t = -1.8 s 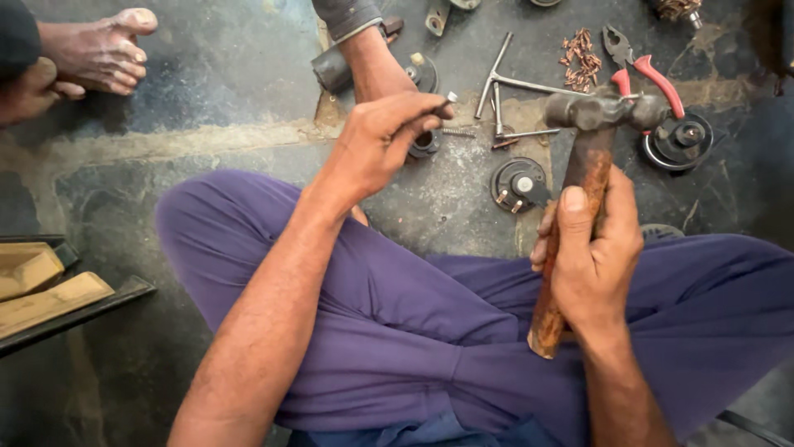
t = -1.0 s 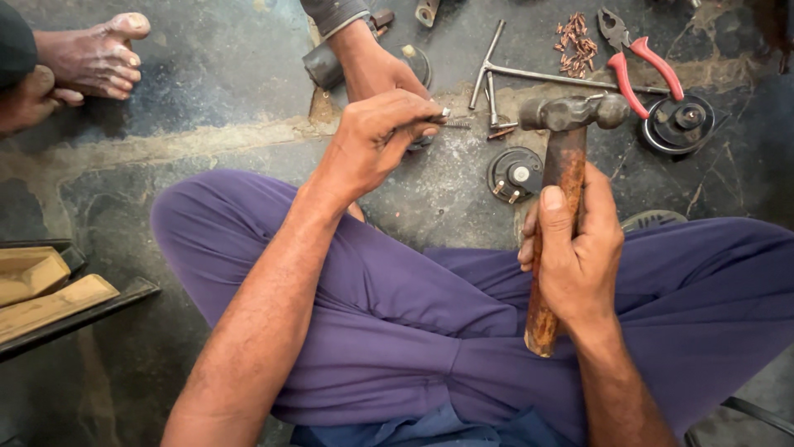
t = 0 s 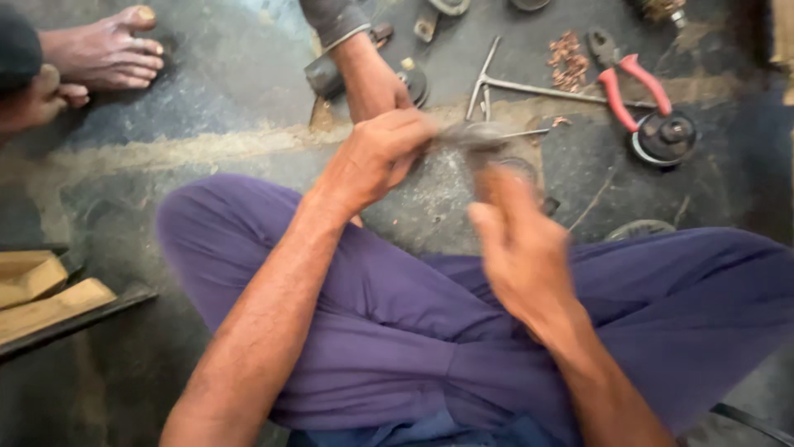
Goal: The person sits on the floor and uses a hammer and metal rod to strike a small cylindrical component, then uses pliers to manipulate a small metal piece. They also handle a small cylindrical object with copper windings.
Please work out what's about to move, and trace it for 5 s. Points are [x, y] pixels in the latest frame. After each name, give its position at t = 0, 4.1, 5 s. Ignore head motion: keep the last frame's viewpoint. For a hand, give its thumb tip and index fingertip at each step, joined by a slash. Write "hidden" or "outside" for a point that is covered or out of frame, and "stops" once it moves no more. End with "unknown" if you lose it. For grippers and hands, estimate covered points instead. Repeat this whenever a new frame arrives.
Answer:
wooden-handled ball-peen hammer: [494, 186] [593, 209] [613, 206]
left hand: [421, 155]/[435, 139] [538, 131]/[544, 101] [375, 113]/[387, 101]
right hand: [481, 208]/[496, 177] [620, 188]/[598, 198] [616, 195]/[610, 189]

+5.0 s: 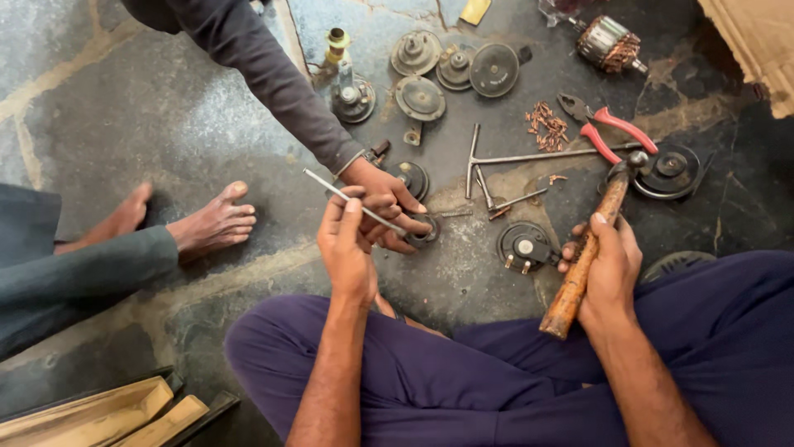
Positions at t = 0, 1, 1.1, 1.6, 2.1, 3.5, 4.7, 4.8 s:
wooden-handled ball-peen hammer: [600, 230] [592, 243] [592, 245] [590, 243] [589, 243] [501, 283] [518, 274] [516, 273]
thin metal rod: [355, 204] [396, 213] [398, 215] [407, 221] [440, 238] hidden [400, 221] [402, 221]
left hand: [350, 203]/[360, 190] [405, 220]/[407, 208] [410, 221]/[413, 210] [414, 226]/[419, 215] [429, 241]/[445, 228] [414, 239]/[431, 225] [406, 223]/[408, 217] [409, 224]/[410, 217]
right hand: [598, 219]/[594, 213] [594, 223]/[586, 216] [594, 223]/[586, 216] [594, 225]/[583, 217] [593, 223]/[582, 218] [484, 306]/[501, 254] [510, 292]/[522, 254] [509, 293]/[521, 254]

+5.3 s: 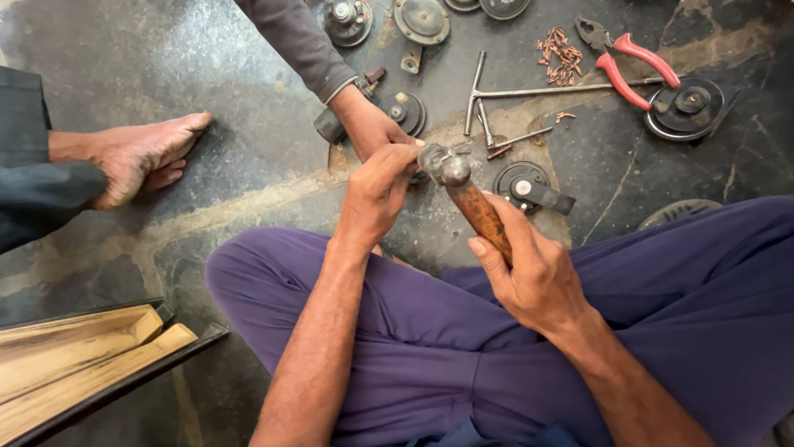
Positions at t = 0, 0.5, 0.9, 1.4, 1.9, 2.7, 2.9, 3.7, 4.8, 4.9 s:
wooden-handled ball-peen hammer: [483, 219] [482, 216] [603, 172] [599, 162] [597, 167] [598, 188] [602, 174] stops
thin metal rod: [407, 155] [416, 162] [377, 135] [389, 151] [381, 150] [387, 146] [446, 169] [643, 179] [465, 187] [458, 189]
red cylindrical solenoid housing: [419, 170] [419, 170] [419, 170] [419, 170] [419, 170] [419, 170] [423, 173] [438, 184] [377, 185] [373, 183]
left hand: [407, 169]/[418, 148] [407, 165]/[416, 147] [381, 135]/[383, 113] [370, 140]/[375, 128] [355, 137]/[366, 115] [387, 126]/[396, 126] [460, 161]/[464, 161] [441, 196]/[429, 157] [353, 147]/[407, 163] [350, 147]/[403, 163]
right hand: [474, 238]/[489, 191] [479, 234]/[494, 186] [590, 175]/[594, 154] [580, 153]/[600, 128] [571, 163]/[600, 136] [573, 174]/[621, 137] [515, 193]/[559, 126] [634, 154]/[632, 140] [464, 259]/[467, 203] [463, 259]/[467, 205]

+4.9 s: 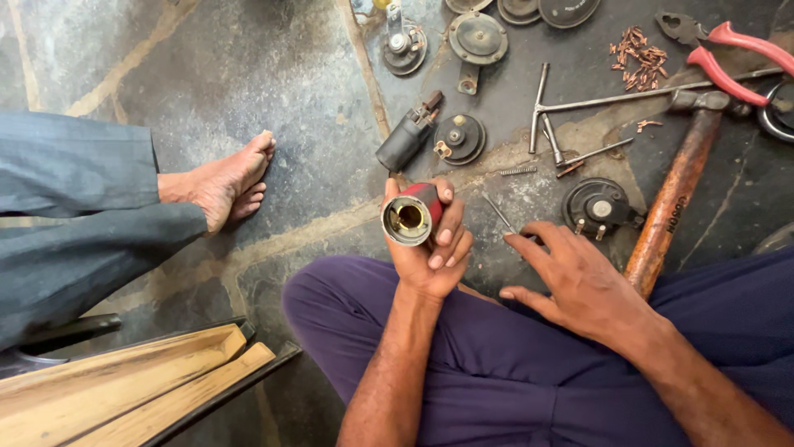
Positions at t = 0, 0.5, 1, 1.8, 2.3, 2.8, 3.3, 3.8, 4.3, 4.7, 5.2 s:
thin metal rod: [502, 217] [497, 232] [492, 246] stops
red cylindrical solenoid housing: [413, 214] [397, 214] [381, 202] [410, 186] [414, 175] [419, 171] [382, 151] [451, 166] [431, 170] [435, 159] [477, 149]
red-handled pliers: [720, 50] [720, 50] [720, 50] [668, 199] [411, 239] [404, 244] [588, 351] [440, 273] [422, 261] [447, 243] [472, 254]
left hand: [389, 181]/[443, 198] [370, 187]/[423, 197] [321, 186]/[381, 158] [347, 177]/[390, 169] [352, 168]/[381, 162] [371, 155]/[388, 155] [348, 150]/[365, 153] [401, 147]/[427, 146] [376, 157]/[401, 148] [390, 145]/[411, 144] [441, 127]/[437, 110]
right hand: [508, 294]/[512, 236] [509, 286]/[514, 235] [603, 142]/[634, 111] [695, 148]/[683, 141] [478, 226]/[429, 185] [446, 231]/[421, 193] [636, 328]/[600, 269] [508, 266]/[459, 215] [467, 258]/[435, 199] [484, 244]/[461, 198] [495, 274]/[486, 245]

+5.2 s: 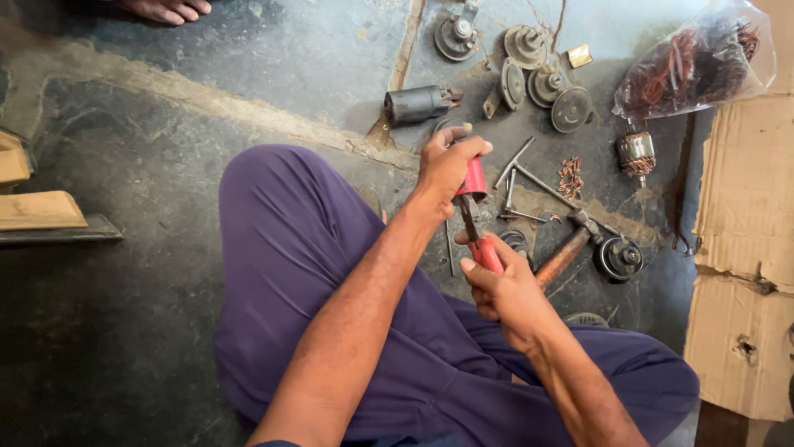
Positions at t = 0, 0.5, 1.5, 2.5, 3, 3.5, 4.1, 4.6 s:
thin metal rod: [449, 246] [449, 246] [449, 246] [449, 246] [449, 246] [480, 245] [534, 262] [617, 279]
red cylindrical solenoid housing: [471, 178] [479, 180] [550, 236] [496, 190] [488, 183] [483, 197] [440, 224] [439, 224]
red-handled pliers: [479, 242] [481, 245] hidden [587, 260] [578, 282] stops
left hand: [486, 145]/[472, 131] [491, 149]/[468, 132] [599, 254]/[559, 179] [530, 228]/[514, 141] [514, 213]/[500, 145] [506, 218]/[492, 155] [438, 251]/[455, 200] [436, 244]/[448, 208]
right hand: [463, 267]/[461, 244] [470, 271]/[474, 240] [504, 287]/[515, 265] [567, 263]/[606, 264] [549, 242]/[592, 230] [443, 273]/[449, 266] [485, 285]/[493, 283] [542, 266]/[541, 261]

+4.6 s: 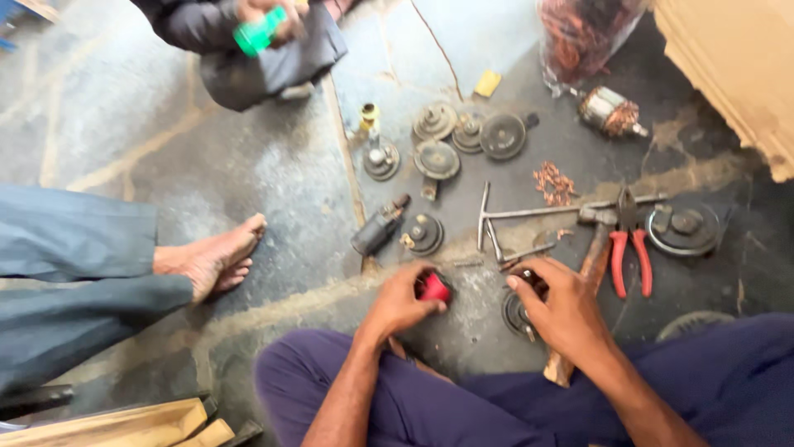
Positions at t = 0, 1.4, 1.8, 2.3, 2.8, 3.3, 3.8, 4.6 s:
wooden-handled ball-peen hammer: [589, 279] [589, 279] [589, 279] [589, 279] [585, 291] [554, 309] [588, 330] [548, 320]
thin metal rod: [526, 274] [484, 269] [460, 267] [458, 270] [467, 278] [471, 280] [468, 276] [451, 267]
red cylindrical solenoid housing: [433, 289] hidden [449, 297] hidden hidden hidden hidden hidden
red-handled pliers: [628, 242] [628, 242] [614, 237] [626, 236] [615, 259] stops
left hand: [442, 308]/[435, 270] [468, 287]/[471, 275] [458, 280]/[459, 272] [460, 284]/[460, 277] [458, 292]/[462, 278] [456, 294]/[461, 279] [454, 292]/[458, 278] [452, 284]/[454, 270]
right hand: [513, 279]/[518, 270] [484, 270]/[490, 257] [565, 255]/[596, 245] [559, 273]/[611, 252] [575, 270]/[595, 265] [539, 328]/[567, 284] [554, 335]/[572, 294] [536, 326]/[553, 283]

